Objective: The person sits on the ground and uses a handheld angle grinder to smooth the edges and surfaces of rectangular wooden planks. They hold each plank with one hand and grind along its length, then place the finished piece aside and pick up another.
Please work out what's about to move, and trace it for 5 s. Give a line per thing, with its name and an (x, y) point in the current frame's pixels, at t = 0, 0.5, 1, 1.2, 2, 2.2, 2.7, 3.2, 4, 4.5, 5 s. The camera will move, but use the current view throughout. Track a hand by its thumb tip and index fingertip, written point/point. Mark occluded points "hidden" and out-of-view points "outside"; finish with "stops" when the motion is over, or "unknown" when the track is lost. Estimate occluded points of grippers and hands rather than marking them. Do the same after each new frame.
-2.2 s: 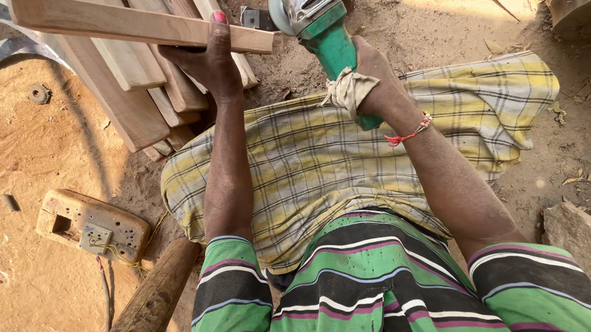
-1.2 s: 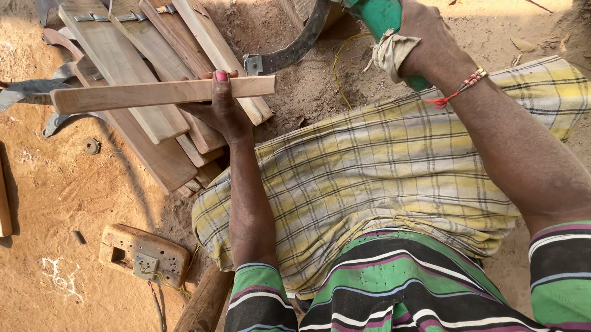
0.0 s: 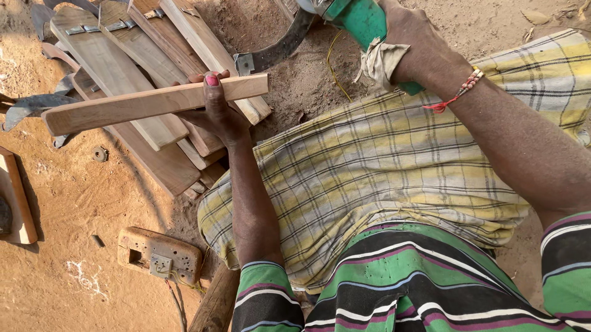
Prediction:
green angle grinder: (362, 24) (341, 45) (323, 68) (341, 55) (323, 67) (333, 60) outside outside (387, 18) (387, 24) (396, 26)
pale wooden plank with curved blade: (159, 101) (163, 102) (158, 105) (160, 106) (158, 105) (155, 107) (146, 103) (241, 132) (330, 124) (332, 126) (343, 135)
left hand: (212, 80)/(164, 86) (219, 79)/(170, 85) (219, 81)/(171, 87) (217, 81)/(170, 88) (223, 81)/(168, 86) (216, 83)/(166, 90) (224, 79)/(165, 76) (198, 155)/(171, 95) (357, 171)/(345, 142) (360, 169)/(346, 142) (378, 174)/(360, 147)
right hand: (372, 53)/(380, 16) (345, 87)/(361, 49) (334, 107)/(345, 72) (339, 102)/(354, 66) (336, 105)/(345, 61) (340, 99)/(351, 59) (401, 17)/outside (437, 2)/outside (403, 39)/(398, 5) (399, 47)/(391, 9) (388, 48)/(397, 24)

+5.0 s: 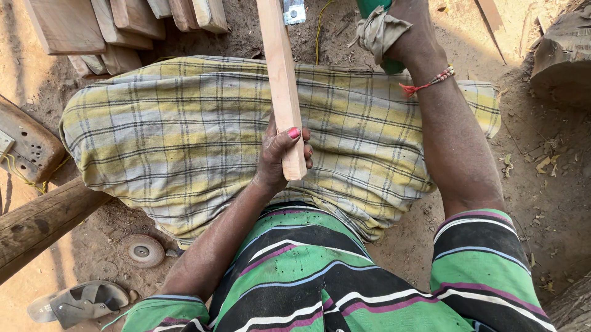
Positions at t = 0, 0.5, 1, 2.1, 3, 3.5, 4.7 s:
green angle grinder: (375, 13) (373, 6) (380, 3) (420, 20) (399, 28) outside (358, 8)
pale wooden plank with curved blade: (281, 81) (284, 90) (280, 90) (294, 84) (292, 88) (265, 68) (255, 77)
left hand: (295, 133)/(293, 107) (306, 144)/(282, 101) (307, 150)/(269, 96) (314, 153)/(275, 98) (314, 151)/(274, 96) (277, 126)/(254, 73) (269, 120)/(258, 91)
right hand: (360, 31)/(377, 12) (363, 25)/outside (374, 22)/(389, 8) (413, 27)/(427, 5) (395, 38)/(399, 15) (354, 11)/outside (355, 34)/(364, 8)

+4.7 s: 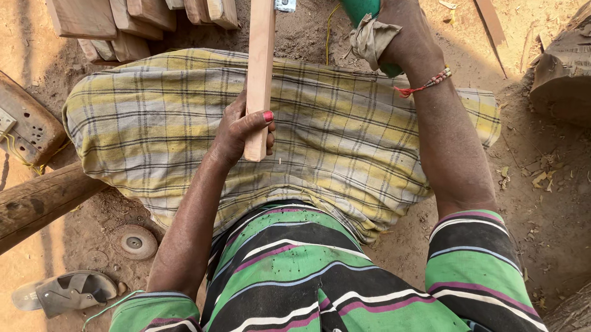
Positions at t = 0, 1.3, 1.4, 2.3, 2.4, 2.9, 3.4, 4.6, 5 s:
green angle grinder: (364, 15) outside outside outside outside outside outside outside outside
pale wooden plank with curved blade: (260, 74) (252, 58) (253, 60) (271, 76) (273, 78) (280, 83) (282, 88) (258, 73) outside
left hand: (270, 115)/(261, 88) (259, 107)/(257, 91) (258, 108)/(258, 90) (282, 121)/(282, 114) (288, 121)/(288, 117) (295, 125)/(293, 113) (301, 133)/(298, 122) (264, 118)/(273, 100) outside
right hand: (360, 40)/(369, 15) (353, 30)/outside (353, 29)/outside (355, 24)/outside (356, 24)/outside (355, 25)/outside (362, 22)/outside outside outside

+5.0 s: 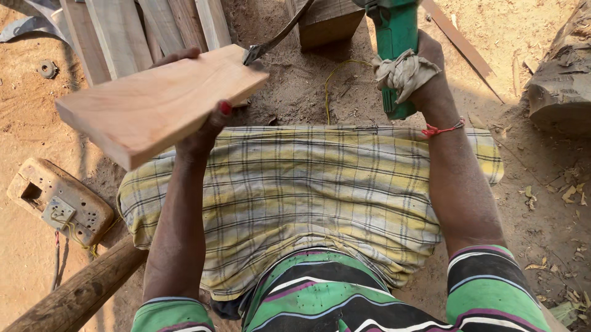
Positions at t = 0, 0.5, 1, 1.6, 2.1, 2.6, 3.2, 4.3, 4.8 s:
green angle grinder: (397, 35) (322, 68) (345, 60) (311, 70) (345, 38) (388, 65) (347, 75) (435, 72) (446, 78)
pale wooden plank with curved blade: (164, 103) (154, 66) (150, 64) (144, 66) (139, 62) (149, 98) (272, 148) outside outside
left hand: (194, 89)/(170, 50) (187, 66)/(190, 60) (186, 63)/(178, 59) (177, 59)/(166, 48) (172, 58)/(174, 52) (206, 96)/(183, 69) (279, 137)/(276, 133) outside outside
right hand: (381, 61)/(394, 46) (316, 111)/(332, 80) (346, 98)/(361, 70) (311, 108)/(327, 85) (357, 92)/(369, 54) (380, 70)/(390, 49) (355, 111)/(356, 75) (434, 45)/(426, 47) unknown

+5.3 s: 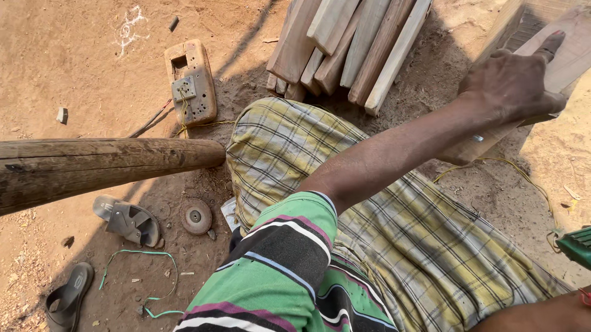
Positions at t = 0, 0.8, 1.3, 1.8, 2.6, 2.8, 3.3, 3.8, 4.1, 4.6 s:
green angle grinder: (577, 247) outside outside outside (571, 202) (549, 188) (537, 158) (526, 153) (514, 166) (502, 158)
pale wooden plank with curved blade: (526, 78) (292, 19) hidden hidden hidden hidden hidden hidden hidden hidden
brown wooden plank with curved blade: (292, 41) (292, 41) (296, 45) (260, 24) (399, 141) (407, 135) (403, 133) (402, 132) (394, 140) (404, 134)
left hand: (565, 96)/(555, 33) outside (315, 17)/(293, 30) outside (370, 151)/(382, 141) (378, 147)/(390, 129) (391, 144)/(399, 125) (391, 144)/(395, 125) (383, 167)/(384, 135) (378, 156)/(391, 111)
right hand: (588, 209)/(584, 205) outside outside outside (552, 198)/(586, 196) (518, 188)/(569, 178) (515, 175)/(556, 143) (508, 176)/(547, 142) (496, 179)/(528, 167) (499, 171)/(524, 153)

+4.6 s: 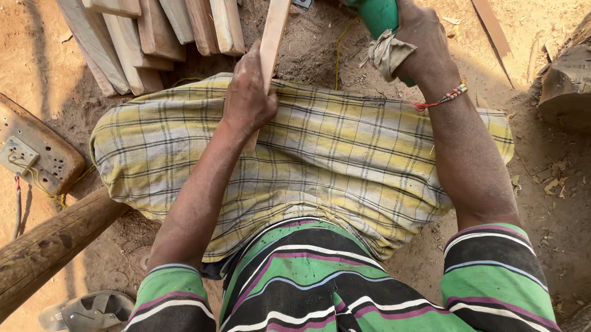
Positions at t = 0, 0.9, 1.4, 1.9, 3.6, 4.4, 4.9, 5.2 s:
green angle grinder: (379, 18) (394, 10) outside outside (424, 41) (404, 19) outside outside
brown wooden plank with curved blade: (269, 55) (263, 42) (269, 27) (271, 27) (277, 52) (275, 58) (272, 64) (279, 101)
left hand: (271, 89)/(249, 35) (261, 72)/(255, 11) (264, 69)/(259, 8) (269, 72)/(261, 12) (276, 84)/(269, 24) (285, 93)/(277, 20) (278, 102)/(276, 61) (291, 135)/(275, 91)
right hand: (383, 34)/(393, 2) (391, 35)/outside (387, 23)/outside (390, 29)/outside (411, 40)/(423, 32) (394, 37)/(409, 15) (373, 32)/outside (373, 35)/outside

